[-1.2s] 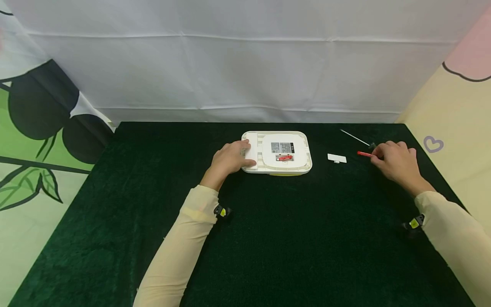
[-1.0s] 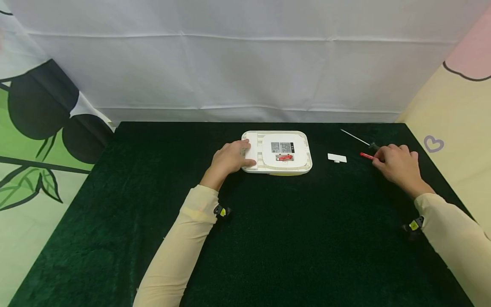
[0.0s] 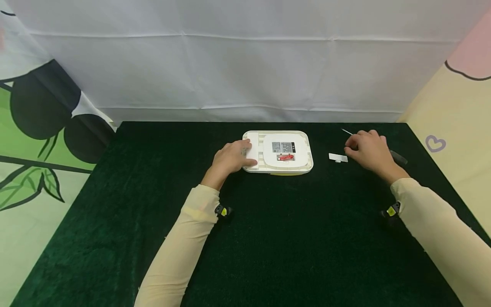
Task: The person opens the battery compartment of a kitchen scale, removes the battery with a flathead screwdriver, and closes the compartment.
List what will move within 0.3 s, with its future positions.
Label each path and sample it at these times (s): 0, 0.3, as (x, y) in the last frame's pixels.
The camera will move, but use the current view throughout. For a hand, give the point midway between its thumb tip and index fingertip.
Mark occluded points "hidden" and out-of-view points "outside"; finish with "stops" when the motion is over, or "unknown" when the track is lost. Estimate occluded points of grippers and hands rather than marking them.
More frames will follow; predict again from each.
right hand: (339, 149) (311, 148)

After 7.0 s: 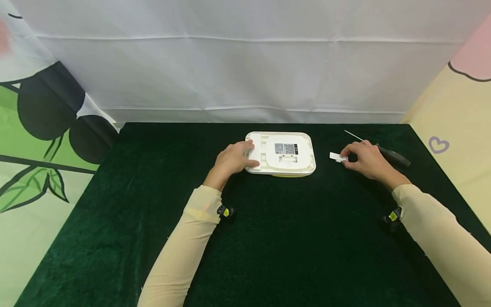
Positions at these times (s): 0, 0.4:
white battery cover: (338, 157) (317, 145)
right hand: (334, 160) (317, 148)

